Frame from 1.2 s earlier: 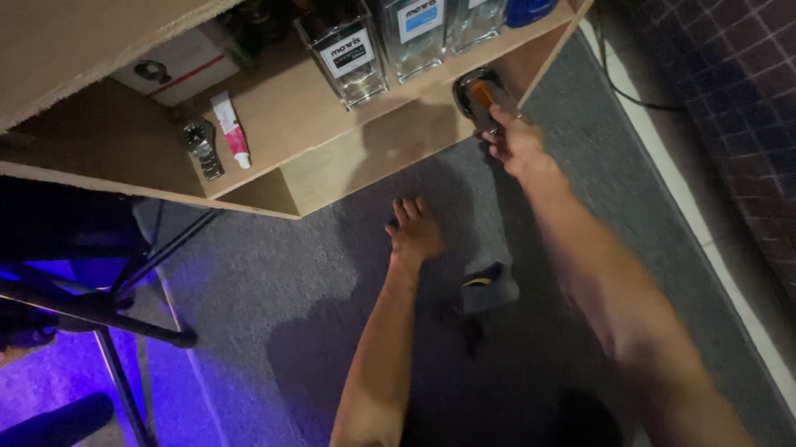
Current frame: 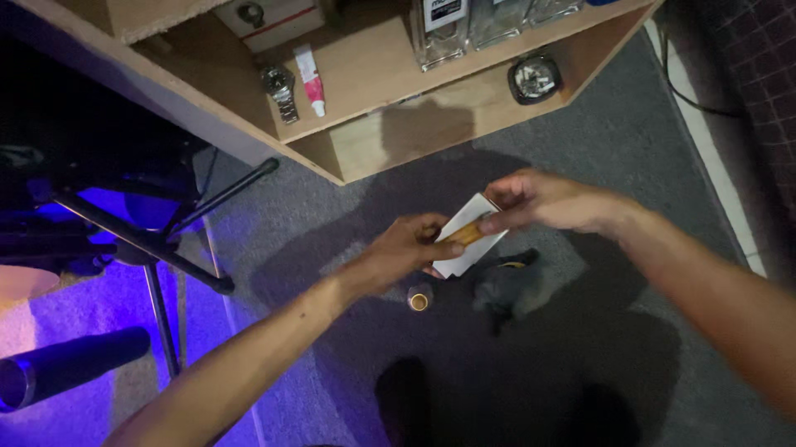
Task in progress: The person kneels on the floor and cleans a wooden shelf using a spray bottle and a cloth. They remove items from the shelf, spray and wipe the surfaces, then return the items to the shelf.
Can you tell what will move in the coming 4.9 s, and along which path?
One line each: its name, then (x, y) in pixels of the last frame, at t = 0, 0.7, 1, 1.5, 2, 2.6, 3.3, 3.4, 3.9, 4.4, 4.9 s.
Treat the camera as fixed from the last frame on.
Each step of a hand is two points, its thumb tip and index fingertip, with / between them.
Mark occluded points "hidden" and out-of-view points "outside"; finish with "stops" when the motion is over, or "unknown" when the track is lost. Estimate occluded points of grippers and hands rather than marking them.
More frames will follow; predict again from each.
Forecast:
black ashtray with cigarette butts: (534, 78) (534, 78) (534, 78) (534, 78) (534, 78) (534, 78) (533, 73) (532, 72) (527, 73) (463, 102) (367, 132)
white cigarette pack with orange lighter: (465, 235) (411, 192) (390, 178) (370, 168) (371, 161) (377, 174) (377, 199) (377, 200) (382, 205) (378, 217) (374, 221)
left hand: (461, 247)/(461, 238) (403, 199)/(404, 189) (379, 188)/(385, 189) (366, 178)/(357, 169) (376, 168)/(363, 165) (377, 171)/(377, 160) (381, 196)/(380, 194) (382, 196)/(380, 196) (385, 203)/(386, 200) (382, 217)/(376, 207) (375, 222)/(375, 212)
right hand: (483, 225)/(476, 224) (423, 186)/(422, 184) (399, 163)/(401, 163) (388, 182)/(387, 159) (389, 175)/(384, 156) (411, 176)/(411, 165) (506, 89)/(571, 74) (507, 88)/(571, 76) (505, 91)/(559, 76) (450, 123)/(490, 99) (369, 158)/(382, 113)

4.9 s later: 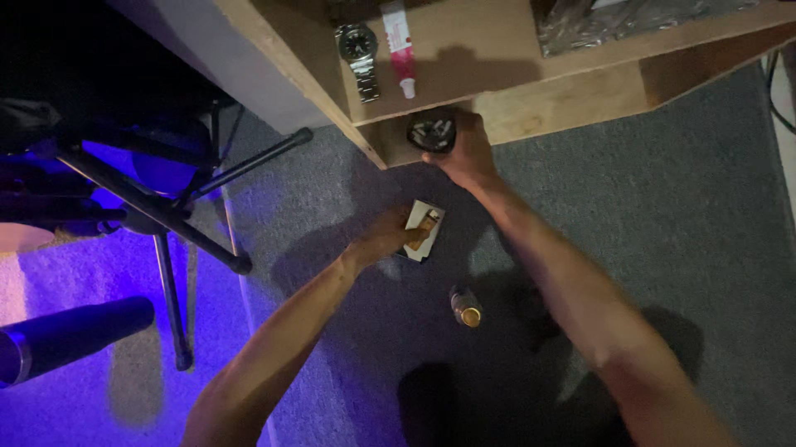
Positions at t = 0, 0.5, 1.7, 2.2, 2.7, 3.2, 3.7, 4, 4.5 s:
black ashtray with cigarette butts: (432, 130) (412, 128) hidden hidden hidden (404, 121) (404, 121) (404, 121) hidden
white cigarette pack with orange lighter: (423, 231) (424, 230) (424, 230) (425, 228) (425, 226) (445, 187) (423, 162) (414, 155) (417, 172)
left hand: (426, 234)/(424, 219) (429, 232)/(423, 221) (428, 233)/(422, 218) (428, 231)/(422, 216) (429, 227)/(425, 214) (444, 189)/(443, 178) (422, 165)/(420, 159) (412, 160)/(414, 151) (419, 178)/(417, 168)
right hand: (425, 158)/(448, 109) (425, 147)/(439, 111) (429, 110)/(436, 103) (427, 107)/(429, 99) (433, 143)/(448, 124) (449, 186)/(453, 166) (431, 183)/(434, 153) (425, 173)/(425, 147) (417, 190)/(416, 156)

